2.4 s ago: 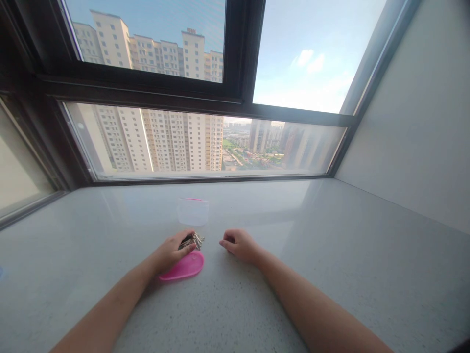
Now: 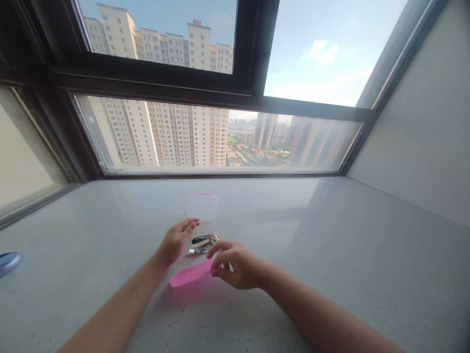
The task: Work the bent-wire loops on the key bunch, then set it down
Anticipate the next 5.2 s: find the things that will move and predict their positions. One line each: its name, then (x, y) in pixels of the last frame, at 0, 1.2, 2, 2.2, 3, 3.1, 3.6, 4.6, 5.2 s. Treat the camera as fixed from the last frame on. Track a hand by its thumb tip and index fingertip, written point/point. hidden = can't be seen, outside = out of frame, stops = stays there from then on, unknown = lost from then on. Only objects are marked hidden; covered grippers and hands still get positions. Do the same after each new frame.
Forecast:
pink oval lid: (193, 274) (206, 283) stops
metal key bunch: (203, 244) (213, 250) (209, 250) (209, 250) (209, 250) (209, 250) (213, 249) stops
clear plastic container: (202, 206) (202, 206) (202, 206) (203, 207) (233, 214) stops
left hand: (195, 223)/(200, 221) (213, 239)/(215, 229) (192, 208)/(182, 198) (200, 210)/(190, 197) (207, 231)/(203, 219) (205, 240)/(203, 227) (209, 237)/(210, 230) (215, 249)/(223, 240) (215, 248)/(216, 250)
right hand: (215, 274)/(215, 273) (223, 242)/(223, 228) (211, 259)/(207, 233) (214, 250)/(211, 228) (222, 246)/(219, 235) (227, 245)/(222, 237) (226, 248)/(223, 242) (227, 252)/(225, 239) (227, 237)/(228, 231)

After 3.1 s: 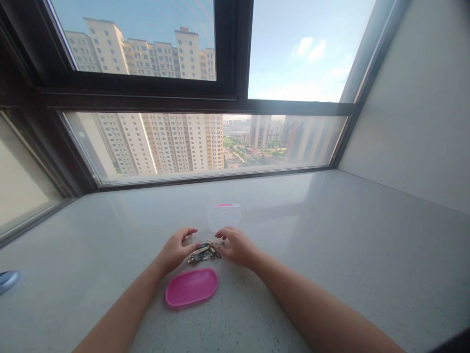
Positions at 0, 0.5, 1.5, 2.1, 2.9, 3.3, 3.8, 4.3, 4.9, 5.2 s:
bent-wire loop: hidden hidden hidden hidden (214, 235) (216, 236) (217, 232) (223, 234) (217, 235) (216, 236)
left hand: (198, 244)/(198, 231) (202, 240)/(204, 234) (208, 251)/(216, 242) (208, 251)/(210, 253) (198, 235)/(204, 232) (204, 236)/(202, 237) (206, 239)/(204, 239) (202, 240)/(204, 238) (206, 244)/(204, 245) (206, 244)/(205, 244)
right hand: (221, 247)/(216, 239) (220, 249)/(217, 245) (221, 253)/(218, 241) (218, 239)/(220, 233) (216, 243)/(215, 229) (215, 242)/(216, 240) (217, 238)/(220, 239) (218, 247)/(215, 242) (215, 246)/(212, 245) (216, 247)/(213, 246)

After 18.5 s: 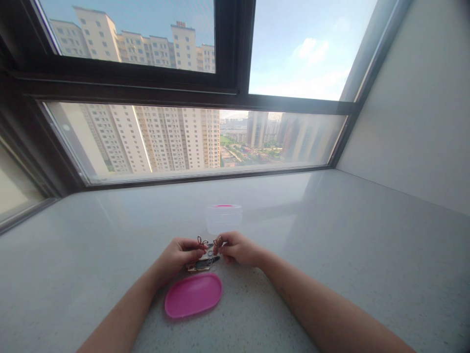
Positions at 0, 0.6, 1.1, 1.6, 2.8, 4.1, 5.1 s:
right hand: (217, 251)/(216, 251) (215, 251)/(215, 254) (215, 253)/(215, 255) (216, 255)/(215, 255) (216, 252)/(216, 250) (216, 250)/(215, 241) (221, 254)/(215, 242)

